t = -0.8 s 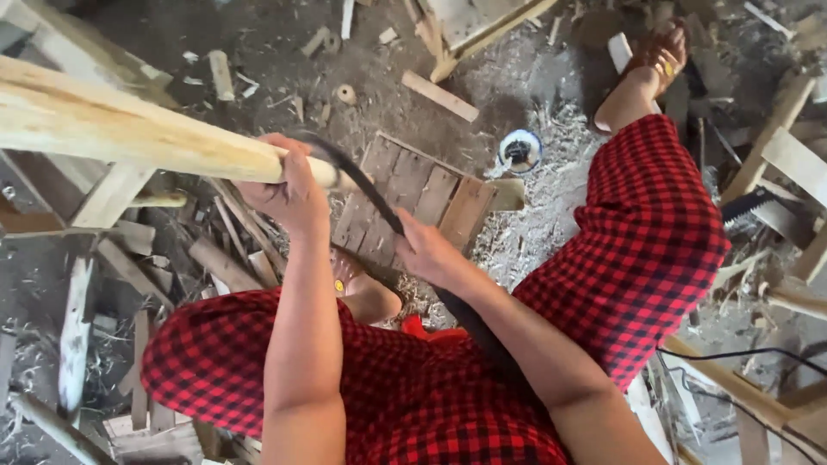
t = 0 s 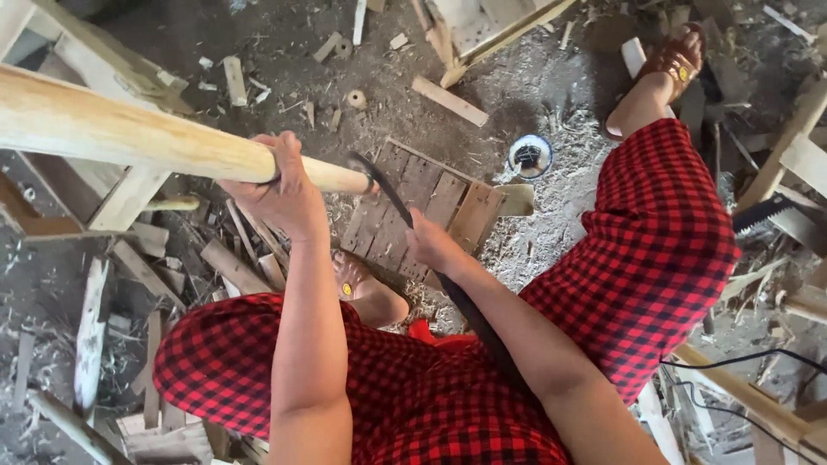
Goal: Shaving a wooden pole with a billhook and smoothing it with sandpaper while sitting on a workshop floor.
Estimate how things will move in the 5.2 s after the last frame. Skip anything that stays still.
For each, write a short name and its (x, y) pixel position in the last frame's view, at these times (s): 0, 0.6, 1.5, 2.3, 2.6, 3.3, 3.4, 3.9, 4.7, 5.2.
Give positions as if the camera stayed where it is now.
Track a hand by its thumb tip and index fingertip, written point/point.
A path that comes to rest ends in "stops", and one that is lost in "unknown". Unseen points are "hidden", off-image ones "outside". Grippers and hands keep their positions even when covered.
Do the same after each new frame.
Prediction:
long pale wooden pole: (187, 146) (183, 154) (180, 152) (175, 175) (176, 160) (191, 172) (187, 177) (185, 204) (208, 193) (202, 181)
black long-handled billhook: (437, 269) (437, 272) (423, 257) (424, 264) (436, 270) (436, 270) (429, 275) (429, 274) (419, 252) (427, 270)
left hand: (293, 128)/(272, 142) (263, 133)/(249, 149) (307, 144)/(295, 156) (254, 141)/(267, 160) (264, 141)/(279, 165) (262, 164)/(277, 171) (271, 156)/(277, 172) (300, 158)/(258, 173) (275, 170)/(226, 164) (277, 165)/(236, 159)
right hand: (409, 234)/(407, 223) (410, 232)/(409, 231) (401, 233)/(398, 219) (393, 241)/(392, 223) (406, 238)/(410, 219) (405, 242)/(410, 225) (400, 241)/(404, 228) (405, 220)/(403, 241) (407, 247)/(395, 209) (405, 245)/(399, 234)

